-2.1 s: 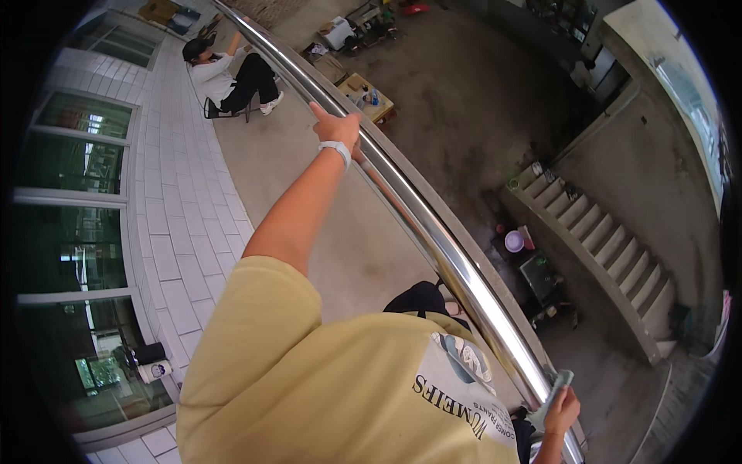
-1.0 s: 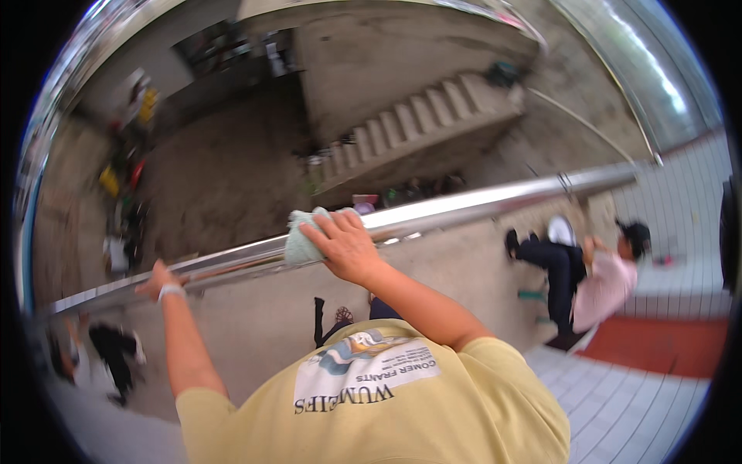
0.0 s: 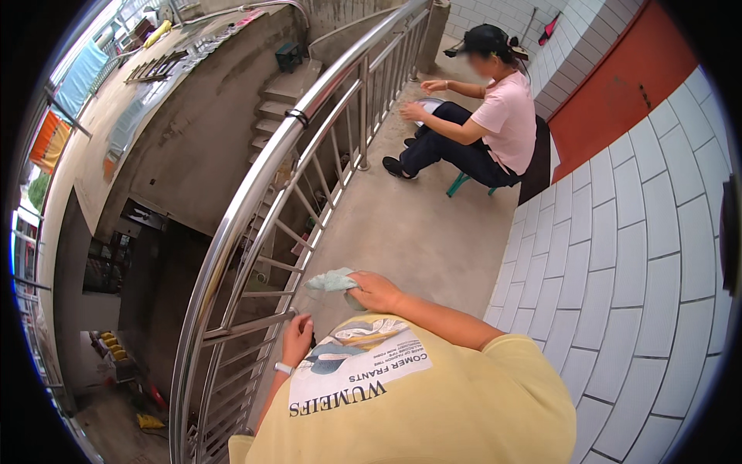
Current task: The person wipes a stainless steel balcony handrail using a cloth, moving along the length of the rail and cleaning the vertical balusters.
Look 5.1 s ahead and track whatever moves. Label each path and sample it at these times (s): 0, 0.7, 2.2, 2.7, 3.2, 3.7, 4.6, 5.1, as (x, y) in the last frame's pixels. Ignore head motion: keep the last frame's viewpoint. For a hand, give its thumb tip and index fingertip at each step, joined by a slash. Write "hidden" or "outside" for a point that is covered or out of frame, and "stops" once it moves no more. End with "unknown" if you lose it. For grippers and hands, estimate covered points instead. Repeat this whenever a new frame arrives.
light green cloth: (333, 282) (396, 243) (282, 153) (263, 190) (264, 196) (261, 198) (275, 160) (280, 149)
left hand: (311, 320)/(310, 314) (255, 237)/(247, 222) (241, 260)/(226, 227) (246, 257)/(229, 230) (247, 255)/(226, 235) (238, 257)/(221, 236) (242, 258)/(223, 237) (247, 262)/(229, 239)
right hand: (351, 288)/(344, 279) (404, 228)/(398, 228) (286, 142)/(278, 138) (246, 198)/(249, 196) (228, 223)/(239, 220) (223, 224)/(234, 221) (254, 164)/(263, 166) (285, 148)/(279, 143)

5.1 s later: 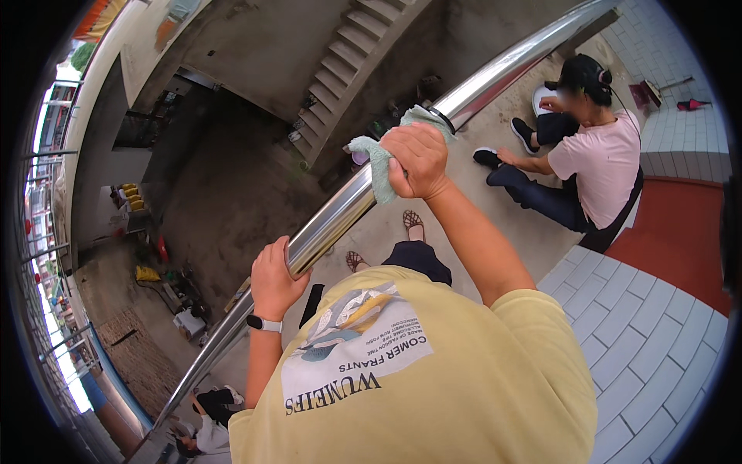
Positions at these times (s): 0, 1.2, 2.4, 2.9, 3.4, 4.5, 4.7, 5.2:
light green cloth: (388, 153) (391, 150) (360, 181) (349, 184) (308, 241) (334, 204) (303, 238) (254, 305)
left hand: (304, 268)/(287, 238) (298, 262)/(277, 237) (252, 250)/(250, 231) (293, 248)/(284, 238) (256, 262)/(244, 241) (365, 195)/(336, 166) (337, 232)/(299, 212) (232, 282)/(240, 292)
right hand: (395, 156)/(389, 143) (371, 143)/(373, 141) (339, 151)/(349, 157) (325, 190)/(335, 187) (256, 244)/(254, 241) (342, 168)/(363, 164) stops

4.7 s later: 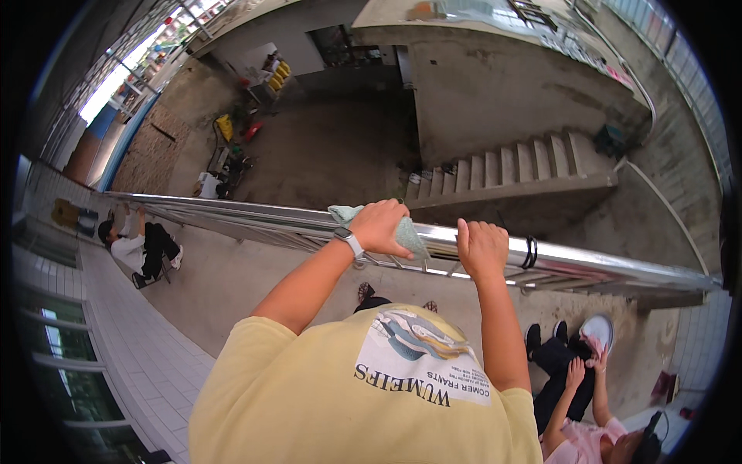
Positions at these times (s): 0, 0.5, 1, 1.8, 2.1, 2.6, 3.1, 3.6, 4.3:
light green cloth: (388, 230) (300, 225) (333, 229) (389, 231) (389, 228) (346, 224) (371, 232) (434, 235) (334, 224)
left hand: (410, 250)/(404, 215) (310, 196)/(303, 208) (357, 202)/(344, 212) (416, 209)/(398, 222) (415, 206)/(396, 219) (401, 231)/(395, 215) (363, 244)/(368, 205) (434, 249)/(443, 220) (330, 228)/(327, 203)

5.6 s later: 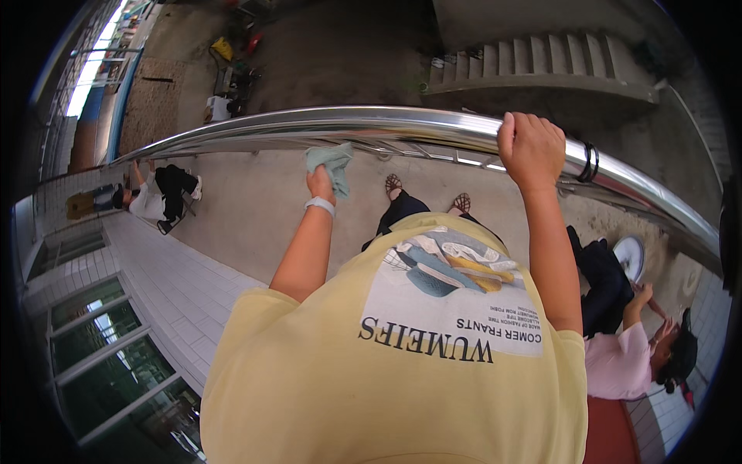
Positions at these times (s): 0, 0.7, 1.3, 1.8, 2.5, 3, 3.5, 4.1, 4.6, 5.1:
light green cloth: (330, 166) (437, 187) (333, 243) (310, 290) (375, 259) (398, 238) (413, 277) (379, 304) (397, 310) (373, 297)
left hand: (322, 156)/(326, 154) (426, 183)/(434, 176) (327, 238)/(330, 228) (295, 292)/(307, 282) (277, 302)/(282, 293) (264, 294)/(267, 287) (362, 286)/(368, 277) (387, 292)/(397, 278) (367, 280)/(370, 281) (335, 289)/(332, 283)
right hand: (512, 116)/(518, 125) (518, 117)/(523, 120) (440, 196)/(440, 184) (312, 288)/(315, 275) (364, 243)/(367, 244) (388, 215)/(387, 219) (414, 256)/(410, 260) (379, 306)/(375, 302) (415, 316)/(412, 308) (393, 306)/(402, 300)

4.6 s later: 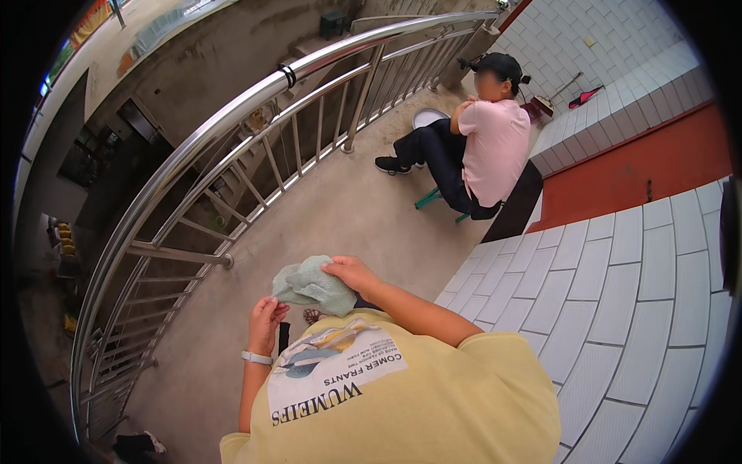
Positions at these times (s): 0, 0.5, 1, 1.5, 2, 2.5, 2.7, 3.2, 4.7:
light green cloth: (313, 285) (281, 287) (298, 304) (294, 232) (302, 165) (256, 170) (257, 176) (208, 236) (194, 236)
left hand: (274, 296)/(277, 297) (247, 306)/(242, 305) (289, 290)/(289, 282) (314, 268)/(313, 243) (230, 271)/(218, 256) (142, 229)/(126, 199) (146, 233)/(142, 199) stops
right hand: (321, 263)/(317, 268) (304, 282)/(307, 276) (298, 309)/(295, 299) (279, 230)/(271, 230) (287, 155)/(283, 163) (246, 175)/(242, 163) (243, 177)/(244, 169) (197, 235)/(194, 231) (186, 234)/(187, 230)

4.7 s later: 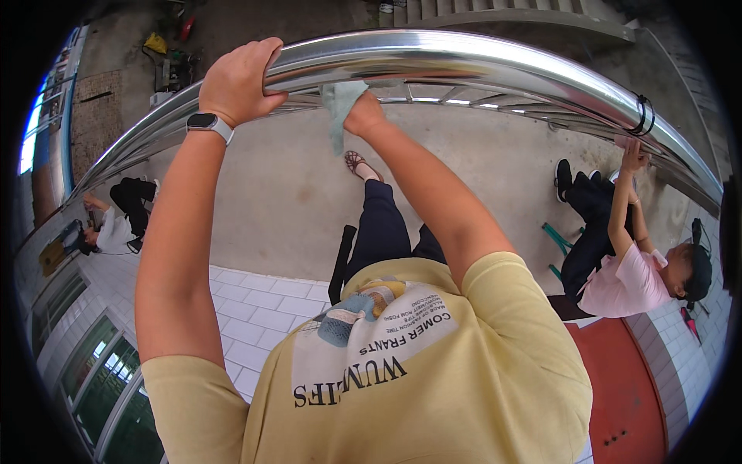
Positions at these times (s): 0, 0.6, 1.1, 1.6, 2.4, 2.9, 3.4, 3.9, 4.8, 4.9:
light green cloth: (341, 107) (477, 104) (425, 96) (497, 122) (422, 33) (614, 99) (460, 39) (388, 25) (591, 77) (602, 79)
left hand: (277, 85)/(281, 38) (283, 87)/(283, 46) (287, 84)/(284, 46) (280, 82)/(278, 44) (275, 79)/(275, 37) (271, 80)/(271, 37) (279, 77)/(276, 38) (282, 77)/(280, 38) (300, 75)/(291, 44) (288, 78)/(280, 42)
right hand: (331, 99)/(335, 89) (465, 92)/(472, 77) (412, 78)/(423, 69) (482, 116)/(492, 85) (400, 51)/(409, 19) (599, 83)/(613, 73) (441, 32)/(440, 25) (406, 31)/(400, 18) (589, 52)/(589, 47) (576, 39)/(581, 42)

